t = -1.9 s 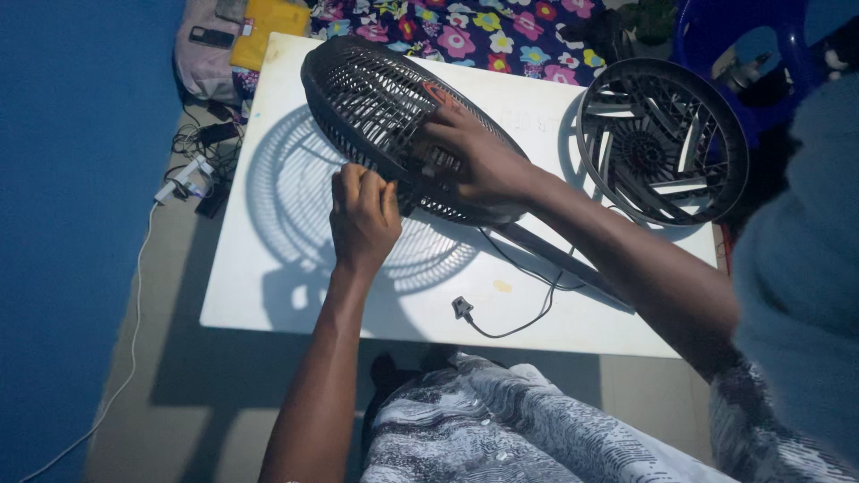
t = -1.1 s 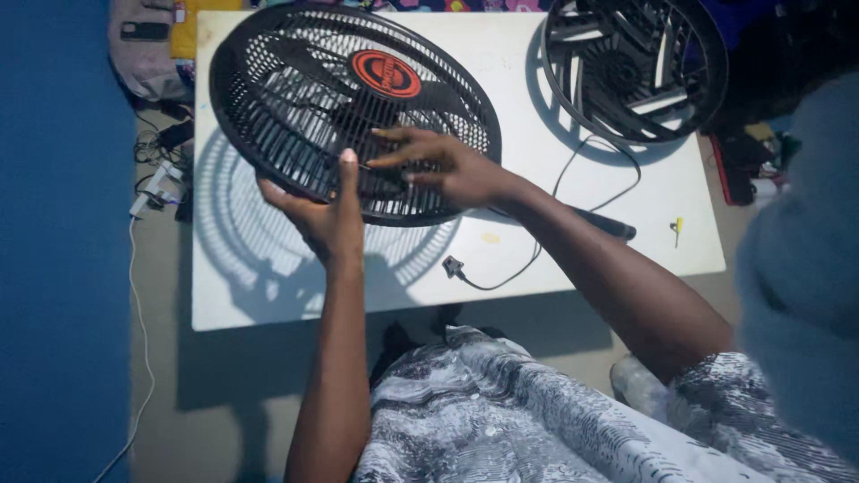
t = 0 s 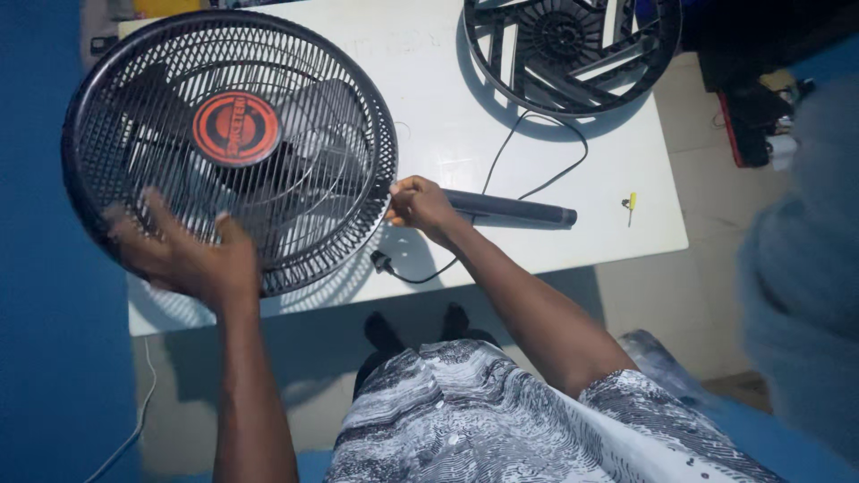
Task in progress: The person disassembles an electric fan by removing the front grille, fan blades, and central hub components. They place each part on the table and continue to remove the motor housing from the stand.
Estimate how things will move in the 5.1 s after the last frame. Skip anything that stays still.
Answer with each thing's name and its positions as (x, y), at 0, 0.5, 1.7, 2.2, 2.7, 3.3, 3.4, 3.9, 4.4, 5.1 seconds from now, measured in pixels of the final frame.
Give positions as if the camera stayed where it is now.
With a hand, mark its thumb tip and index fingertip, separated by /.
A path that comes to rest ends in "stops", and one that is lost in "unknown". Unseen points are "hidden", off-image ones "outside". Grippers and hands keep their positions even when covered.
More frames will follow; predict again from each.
black electric fan with orange logo: (234, 152) (239, 145) (256, 168) (238, 158) (238, 158) (265, 163) (264, 163) (277, 156) (300, 153) (306, 142)
left hand: (224, 223)/(149, 196) (308, 166)/(257, 120) (256, 106)/(201, 58) (259, 85)/(211, 32) (273, 83)/(218, 30) (272, 99)/(236, 35) (266, 94)/(231, 38) (173, 136)/(118, 151) (207, 138)/(147, 153) (147, 172)/(193, 150)
right hand: (393, 190)/(392, 192) (395, 184)/(392, 188) (368, 112)/(394, 90) (344, 109)/(374, 78) (271, 67)/(261, 11) (266, 61)/outside (261, 60)/outside (265, 65)/outside (244, 110)/(245, 40) (240, 126)/(232, 83)

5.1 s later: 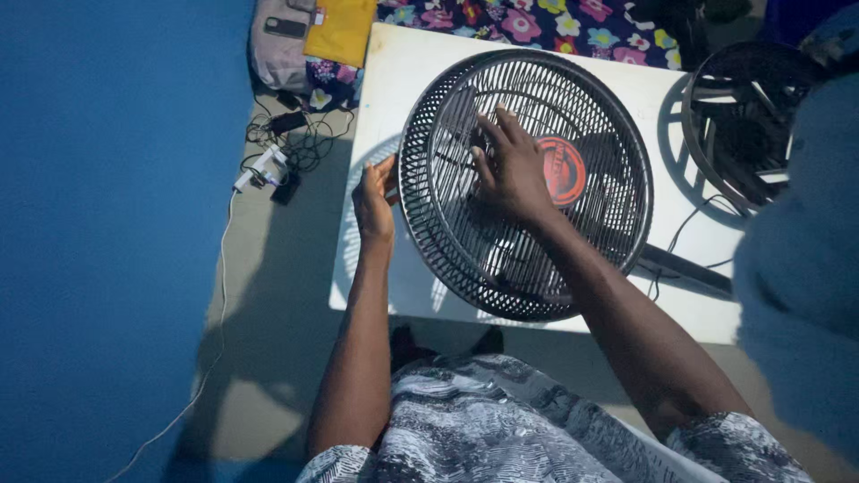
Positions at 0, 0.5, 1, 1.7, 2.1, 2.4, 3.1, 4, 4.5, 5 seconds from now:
black electric fan with orange logo: (525, 184) (518, 184) (516, 179) (513, 158) (513, 161) (520, 162) (537, 165) (558, 152) (564, 151) (567, 148)
left hand: (366, 167)/(395, 156) (358, 161)/(396, 154) (381, 158)/(400, 151) (426, 138)/(392, 118) (421, 130)/(384, 118) (429, 142)/(381, 137) (455, 174)/(419, 137) (486, 170)/(457, 169) (478, 194)/(465, 163) (488, 188)/(463, 161)
right hand: (477, 154)/(483, 117) (474, 152)/(482, 120) (473, 146)/(483, 117) (497, 171)/(512, 137) (485, 245)/(491, 184) (484, 247)/(491, 179) (510, 244)/(515, 184) (507, 237)/(541, 179) (527, 227)/(538, 184) (515, 228)/(543, 177)

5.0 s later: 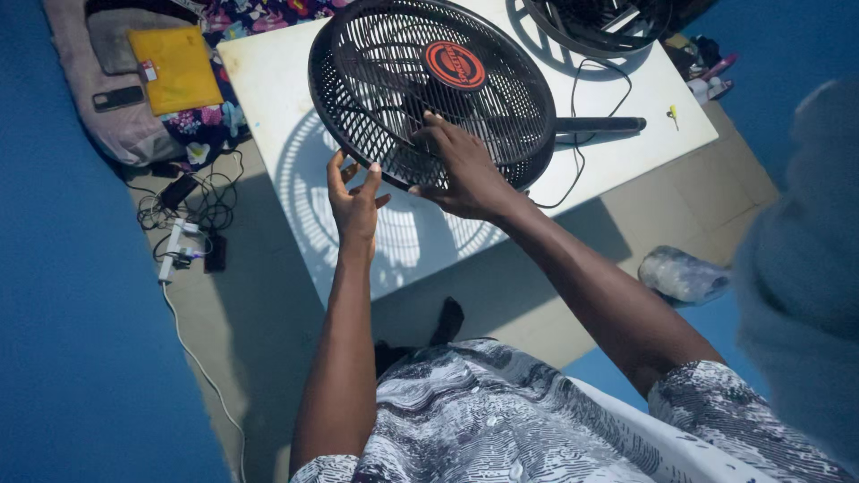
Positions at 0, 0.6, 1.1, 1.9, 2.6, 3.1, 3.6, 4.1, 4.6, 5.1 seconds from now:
black electric fan with orange logo: (432, 97) (432, 91) (433, 74) (439, 79) (435, 92) (429, 92) (428, 83) (417, 89) (413, 91) (409, 94)
left hand: (377, 167)/(345, 149) (406, 195)/(368, 167) (437, 179)/(384, 145) (437, 173)/(393, 154) (401, 186)/(374, 166) (394, 185)/(379, 177) (383, 167)/(385, 170) (380, 149)/(374, 151) (371, 147)/(370, 142) (378, 147)/(367, 135)
right hand: (415, 197)/(420, 135) (438, 158)/(450, 138) (435, 158)/(413, 134) (452, 153)/(429, 129) (436, 153)/(436, 146) (427, 144)/(440, 140) (441, 113)/(446, 110) (406, 124)/(407, 107) (416, 138)/(398, 94) (414, 135)/(386, 103)

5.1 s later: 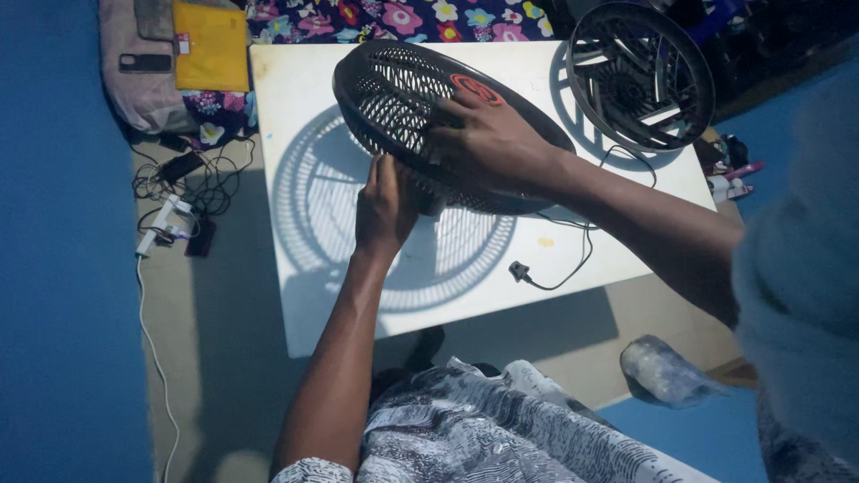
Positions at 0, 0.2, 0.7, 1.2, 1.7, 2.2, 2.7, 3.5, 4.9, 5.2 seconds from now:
left hand: (412, 169)/(403, 157) (410, 166)/(401, 155) (410, 165)/(404, 157) (412, 172)/(402, 157) (403, 164)/(394, 158) (403, 175)/(398, 162) (404, 174)/(396, 166) (406, 175)/(401, 169) (416, 173)/(399, 183) (423, 155)/(376, 147)
right hand: (450, 165)/(430, 131) (448, 175)/(424, 146) (458, 167)/(439, 149) (449, 138)/(458, 135) (445, 147)/(441, 141) (450, 168)/(439, 149) (448, 168)/(434, 145) (446, 168)/(433, 157) (457, 163)/(433, 147) (455, 166)/(436, 154)

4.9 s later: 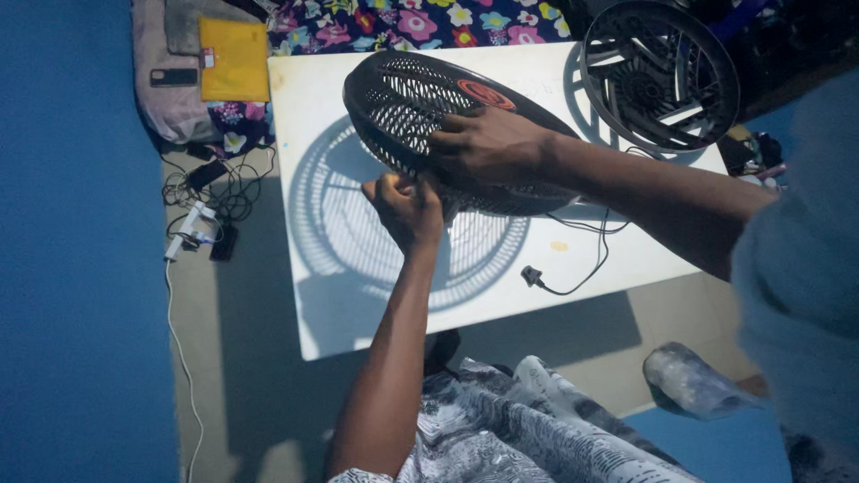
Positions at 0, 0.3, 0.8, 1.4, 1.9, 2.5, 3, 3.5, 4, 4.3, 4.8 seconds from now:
left hand: (425, 179)/(408, 189) (430, 161)/(383, 155) (428, 170)/(399, 158) (431, 162)/(372, 148) (429, 168)/(377, 154) (433, 169)/(384, 158) (436, 168)/(396, 155) (432, 163)/(410, 156) (469, 160)/(418, 151) (458, 167)/(415, 152) (454, 173)/(418, 157)
right hand: (465, 167)/(441, 153) (462, 171)/(443, 160) (460, 168)/(436, 152) (447, 171)/(434, 147) (475, 205)/(462, 144) (470, 208)/(468, 150) (469, 193)/(467, 148) (465, 195)/(463, 147) (470, 188)/(463, 140) (480, 185)/(485, 129) (493, 194)/(484, 134)

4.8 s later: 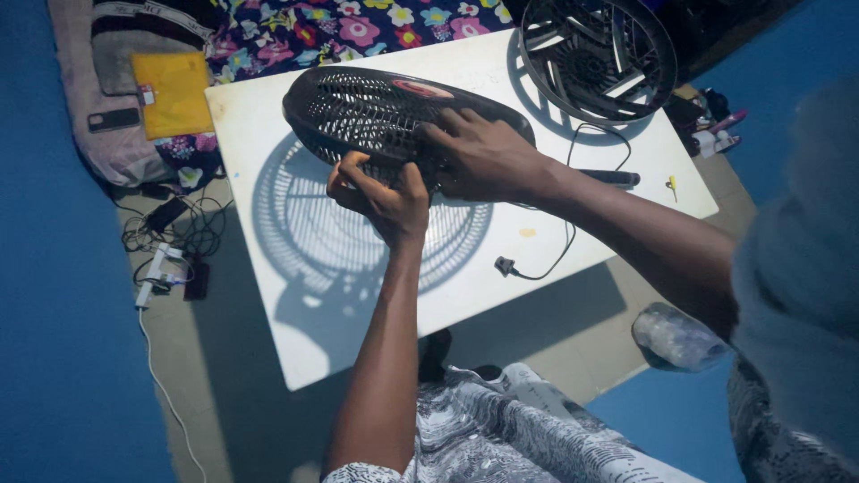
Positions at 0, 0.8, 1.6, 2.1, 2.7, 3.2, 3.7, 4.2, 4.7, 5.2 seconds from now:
black electric fan with orange logo: (408, 129) (401, 130) (396, 130) (405, 119) (422, 122) (426, 133) (426, 159) (424, 162) (433, 162) (406, 167)
left hand: (406, 170)/(367, 158) (400, 172)/(388, 161) (418, 171)/(410, 166) (408, 156)/(387, 147) (411, 173)/(376, 160) (415, 193)/(371, 177) (335, 196)/(284, 173) (361, 220)/(308, 187) (360, 211)/(323, 187) (328, 215)/(275, 156)
right hand: (448, 185)/(429, 127) (443, 180)/(435, 128) (435, 168)/(437, 120) (482, 167)/(468, 98) (487, 169)/(479, 101) (498, 190)/(500, 120) (507, 228)/(515, 184) (465, 244)/(454, 189) (476, 239)/(475, 190) (460, 252)/(462, 202)

